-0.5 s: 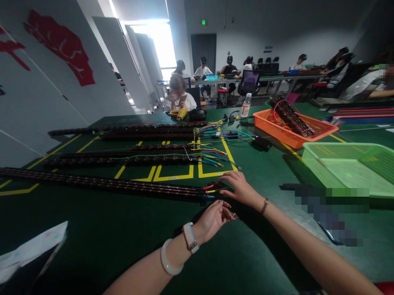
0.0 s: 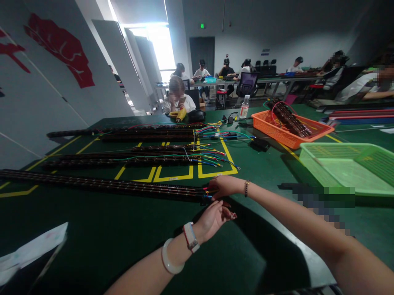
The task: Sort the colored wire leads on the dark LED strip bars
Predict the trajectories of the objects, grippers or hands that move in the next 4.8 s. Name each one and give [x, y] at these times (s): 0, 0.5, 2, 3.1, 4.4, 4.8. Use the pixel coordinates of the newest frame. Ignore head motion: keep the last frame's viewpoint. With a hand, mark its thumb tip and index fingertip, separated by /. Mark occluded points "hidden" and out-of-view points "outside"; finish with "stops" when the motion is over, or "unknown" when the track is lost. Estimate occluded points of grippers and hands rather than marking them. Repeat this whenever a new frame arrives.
long dark LED strip bar bundle with red, yellow and blue leads: [108, 185] [108, 185] [109, 188] [108, 192] [115, 189] [114, 191]
left hand: [223, 201]/[228, 206] [220, 197]/[229, 198] [210, 192]/[227, 196] [214, 193]/[232, 201] [218, 195]/[226, 205] [217, 194]/[226, 203]
right hand: [213, 200]/[212, 191] [213, 197]/[218, 194] [226, 201]/[221, 195] [210, 169]/[216, 174] [219, 180]/[223, 185] [227, 187]/[235, 200]

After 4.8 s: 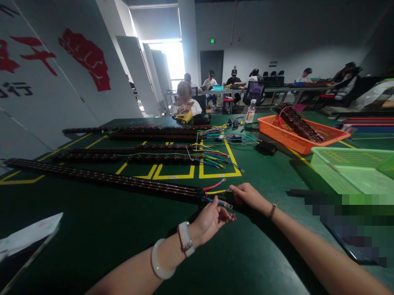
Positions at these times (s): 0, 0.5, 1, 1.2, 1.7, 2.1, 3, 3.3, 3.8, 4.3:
left hand: [217, 195]/[227, 205] [220, 198]/[229, 211] [223, 202]/[230, 210] [224, 204]/[229, 210] [225, 204]/[230, 211] [227, 205]/[233, 207] [217, 194]/[224, 199] stops
right hand: [228, 188]/[237, 203] [224, 198]/[232, 203] [222, 197]/[227, 181] [222, 197]/[226, 180] [217, 199]/[216, 182] [214, 200]/[217, 192] [220, 204]/[219, 205] [224, 207]/[218, 199] [230, 202]/[229, 205] [225, 189]/[230, 197]

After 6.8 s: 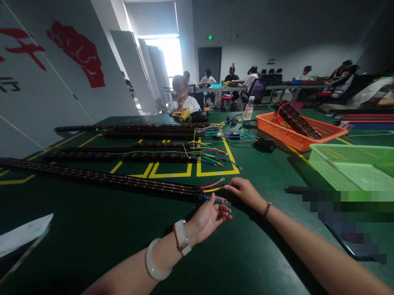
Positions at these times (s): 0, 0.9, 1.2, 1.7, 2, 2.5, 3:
left hand: [214, 193]/[224, 201] [221, 200]/[228, 207] [223, 202]/[228, 207] [223, 202]/[228, 209] [224, 202]/[226, 210] [225, 203]/[224, 212] [225, 203]/[224, 213]
right hand: [224, 186]/[229, 190] [223, 197]/[231, 195] [223, 194]/[228, 184] [222, 196]/[221, 186] [222, 197]/[221, 186] [220, 198]/[218, 184] [220, 197]/[217, 184]

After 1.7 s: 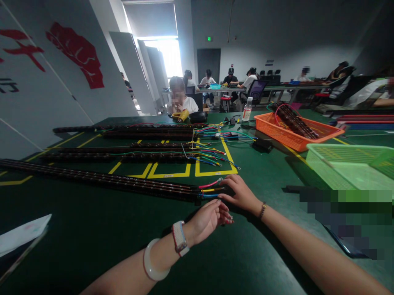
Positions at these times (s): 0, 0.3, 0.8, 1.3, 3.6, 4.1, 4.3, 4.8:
long dark LED strip bar bundle with red, yellow and blue leads: [102, 180] [102, 180] [102, 180] [102, 180] hidden [110, 162] [106, 162] [94, 161]
short dark LED strip bar bundle with yellow, green and blue leads: [166, 146] [166, 146] [166, 146] [166, 146] [166, 145] [167, 144] [165, 139] [162, 127]
right hand: [221, 196]/[220, 186] [220, 196]/[219, 185] [218, 198]/[216, 184] [218, 196]/[215, 184] [197, 148]/[201, 150] [198, 148]/[200, 147] [197, 136]/[201, 139] [184, 114]/[190, 115]

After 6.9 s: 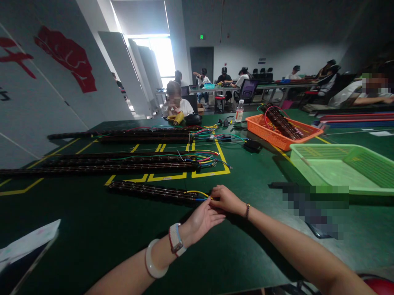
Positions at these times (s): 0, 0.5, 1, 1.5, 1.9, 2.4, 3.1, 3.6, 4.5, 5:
left hand: [212, 199]/[222, 205] [207, 195]/[209, 196] [207, 196]/[209, 197] [207, 195]/[213, 196] [204, 192]/[213, 195] [204, 192]/[212, 197] [205, 193]/[214, 197] [207, 195]/[215, 196] [208, 195]/[215, 194] [214, 200]/[220, 203]
right hand: [208, 202]/[213, 205] [208, 202]/[206, 201] [209, 199]/[211, 197] [215, 205]/[216, 207] [215, 194]/[220, 196] [214, 185]/[211, 181] [224, 208]/[230, 211] [220, 181]/[224, 184] [218, 202]/[227, 208] [220, 196]/[227, 200]

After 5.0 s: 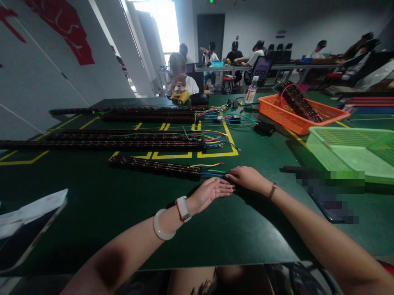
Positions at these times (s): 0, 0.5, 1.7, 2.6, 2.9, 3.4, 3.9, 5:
left hand: [221, 179]/[227, 182] [222, 180]/[227, 182] [213, 170]/[223, 173] [213, 172]/[219, 175] [213, 172]/[220, 174] [212, 170]/[220, 172] [214, 172]/[221, 174] [214, 172]/[222, 174]
right hand: [227, 176]/[234, 180] [226, 168]/[234, 174] [212, 174]/[216, 176] [221, 178]/[225, 178] [226, 178]/[226, 178] [226, 171]/[227, 172] [221, 162]/[222, 161] [228, 183]/[235, 183]

